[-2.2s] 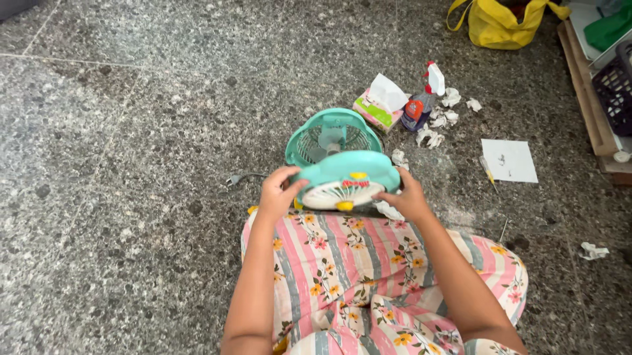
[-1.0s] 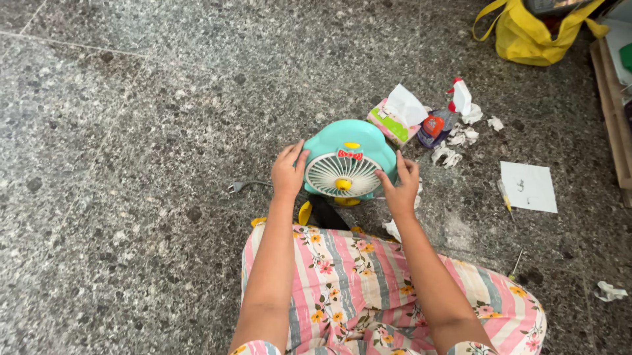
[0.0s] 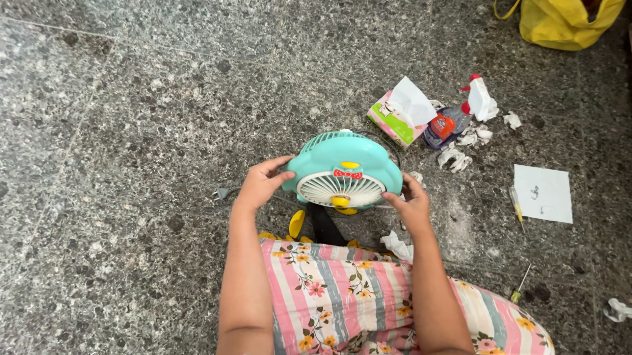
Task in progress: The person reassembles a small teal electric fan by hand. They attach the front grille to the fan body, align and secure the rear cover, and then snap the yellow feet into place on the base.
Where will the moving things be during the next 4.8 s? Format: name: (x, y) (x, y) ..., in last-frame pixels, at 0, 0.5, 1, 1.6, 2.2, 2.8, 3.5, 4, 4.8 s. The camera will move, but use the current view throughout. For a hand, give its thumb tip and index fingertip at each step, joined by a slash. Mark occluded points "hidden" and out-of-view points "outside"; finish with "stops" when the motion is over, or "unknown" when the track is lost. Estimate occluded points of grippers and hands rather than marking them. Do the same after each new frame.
teal penguin-shaped front fan cover with white grille: (344, 180) (344, 180) (342, 178) (350, 189) (350, 189) (350, 189) (366, 209) (363, 214) (369, 228)
small white plastic ring nut: hidden hidden hidden (288, 183) (369, 340) outside (392, 261) (384, 262) (384, 262)
left hand: (293, 176)/(292, 158) (291, 181)/(291, 162) (285, 170)/(281, 153) (286, 178)/(283, 147) (364, 264)/(354, 222) (318, 244)/(317, 221) (339, 208)/(309, 179) (326, 207)/(310, 185) (335, 222)/(331, 213)
right hand: (382, 195)/(395, 172) (382, 193)/(393, 170) (395, 185)/(400, 166) (417, 188)/(420, 178) (372, 297)/(373, 283) (467, 248)/(466, 237) (385, 233)/(390, 230) (408, 224)/(410, 220) (404, 230)/(418, 220)

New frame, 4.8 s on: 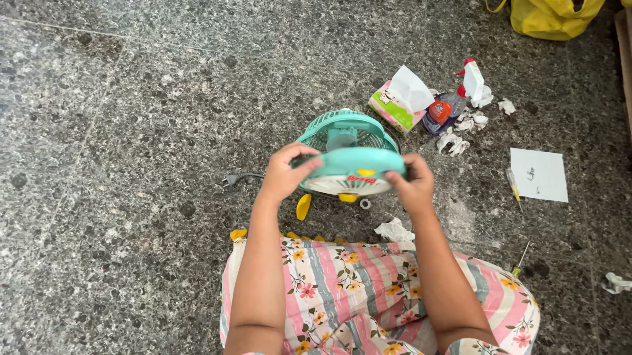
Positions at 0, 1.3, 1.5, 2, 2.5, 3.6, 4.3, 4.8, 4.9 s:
teal penguin-shaped front fan cover with white grille: (354, 175) (362, 168) (360, 169) (352, 164) (353, 162) (352, 141) (348, 150) stops
teal rear fan housing with motor: (346, 133) (345, 128) (345, 129) (347, 126) (344, 125) (337, 164) (336, 173) stops
left hand: (321, 163)/(317, 157) (307, 182)/(287, 140) (309, 183)/(290, 140) (314, 183)/(294, 140) (314, 180)/(294, 147) (299, 145)/(298, 138) (300, 158)/(288, 148) (298, 151)/(297, 158) (300, 153)/(292, 154)
right hand: (385, 175)/(398, 166) (404, 160)/(413, 157) (401, 162)/(411, 159) (388, 159)/(396, 151) (386, 188)/(399, 150) (402, 156)/(393, 157) (391, 158)/(391, 157) (397, 157)/(395, 158) (398, 158)/(395, 159)

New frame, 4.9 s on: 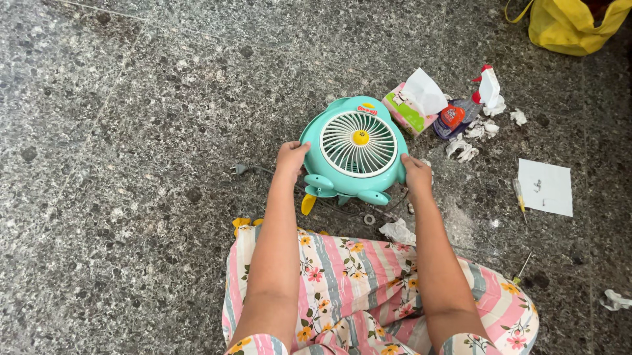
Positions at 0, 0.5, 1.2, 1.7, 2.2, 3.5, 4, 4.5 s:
teal rear fan housing with motor: (344, 168) (345, 164) (348, 154) (350, 150) (351, 151) (350, 156) stops
left hand: (308, 143)/(299, 144) (306, 140)/(295, 143) (304, 150)/(285, 153) (317, 153)/(306, 143) (321, 175)/(302, 155) (299, 153)/(302, 160) (299, 150)/(294, 144) (300, 149)/(293, 143)
right hand: (404, 155)/(401, 157) (394, 164)/(406, 156) (377, 207)/(378, 191) (380, 209)/(379, 194) (383, 197)/(387, 187) (400, 161)/(402, 157) stops

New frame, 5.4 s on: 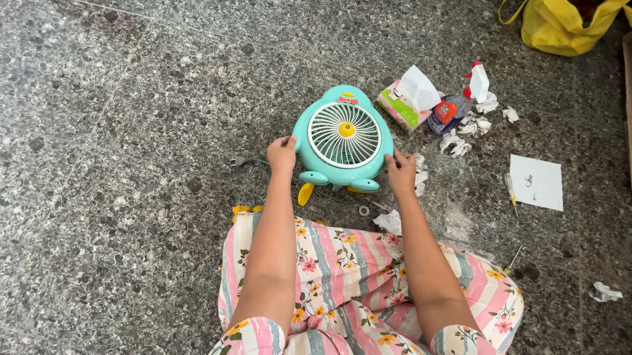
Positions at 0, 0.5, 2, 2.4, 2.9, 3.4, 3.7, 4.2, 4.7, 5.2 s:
teal penguin-shaped front fan cover with white grille: (345, 137) (344, 135) (345, 139) (335, 138) (330, 151) (328, 152) (329, 151) (329, 144) (334, 127) (336, 138)
teal rear fan housing with motor: (342, 148) (341, 147) (339, 147) (332, 143) (327, 150) (327, 152) (327, 151) (327, 146) (331, 136) (333, 146)
left hand: (293, 136)/(290, 138) (295, 137)/(291, 138) (313, 176)/(310, 176) (307, 182)/(300, 180) (303, 192)/(295, 190) (305, 192)/(296, 192) (305, 190)/(297, 191) (309, 187)/(298, 185) (310, 158)/(303, 162) (311, 178)/(305, 178)
right hand: (387, 155)/(391, 148) (394, 154)/(392, 149) (366, 183)/(362, 188) (367, 185)/(361, 188) (362, 198)/(356, 194) (362, 198)/(357, 194) (362, 196)/(356, 193) (362, 193)/(359, 186) (370, 163)/(363, 167) (364, 177)/(360, 180)

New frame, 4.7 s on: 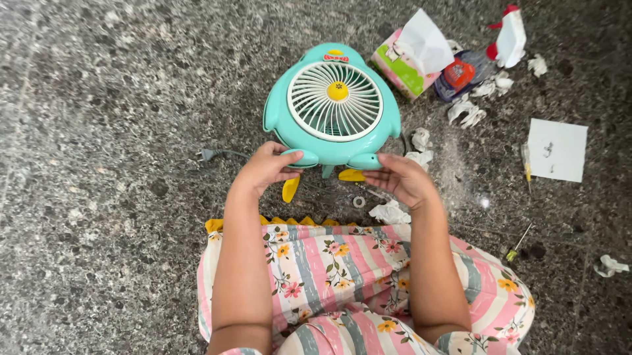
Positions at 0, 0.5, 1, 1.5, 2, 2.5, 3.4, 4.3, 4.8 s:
teal penguin-shaped front fan cover with white grille: (335, 103) (337, 115) (346, 118) (345, 122) (344, 120) (341, 120) (342, 121) (341, 125) (348, 126)
teal rear fan housing with motor: (330, 116) (333, 126) (334, 129) (339, 133) (341, 134) (338, 133) (340, 134) (339, 134) (345, 134)
left hand: (300, 151)/(292, 151) (304, 170)/(296, 165) (262, 129)/(241, 128) (289, 139)/(277, 137) (284, 139)/(272, 133) (279, 133)/(272, 132) (281, 133)/(271, 132) (277, 122)/(271, 122) (283, 121)/(285, 113)
right hand: (383, 156)/(373, 157) (374, 171)/(368, 171) (407, 149)/(416, 140) (403, 145)/(409, 131) (400, 145)/(409, 131) (397, 146)/(407, 131) (397, 146)/(403, 132) (406, 151)/(402, 140) (403, 147)/(398, 140)

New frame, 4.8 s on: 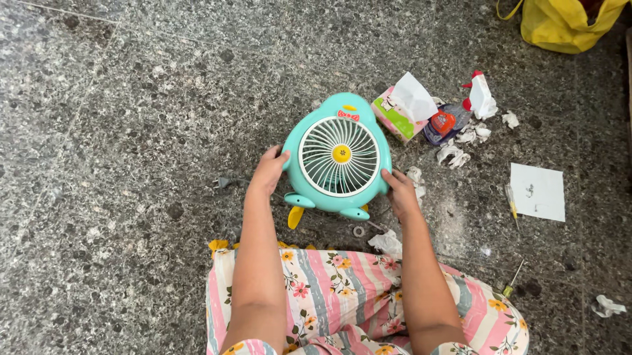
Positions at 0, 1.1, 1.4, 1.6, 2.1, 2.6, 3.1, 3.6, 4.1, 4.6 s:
teal penguin-shaped front fan cover with white grille: (340, 155) (341, 170) (342, 169) (341, 169) stops
teal rear fan housing with motor: (338, 161) (345, 129) (347, 128) (348, 127) (344, 127) (346, 128) (336, 130) stops
left hand: (288, 151)/(289, 147) (331, 157)/(316, 117) (323, 149)/(319, 122) (326, 149)/(321, 125) (336, 156)/(319, 128) (340, 172)/(324, 119) (314, 179)/(295, 127) (314, 170)/(294, 123) (314, 171)/(298, 137) (322, 174)/(293, 124)
right hand: (385, 169)/(381, 166) (380, 194)/(382, 172) (374, 183)/(389, 146) (365, 165)/(379, 139) (359, 162)/(376, 141) (358, 167)/(375, 143) (359, 167)/(373, 145) (361, 160)/(369, 140) (362, 157)/(375, 134) (364, 154)/(372, 132)

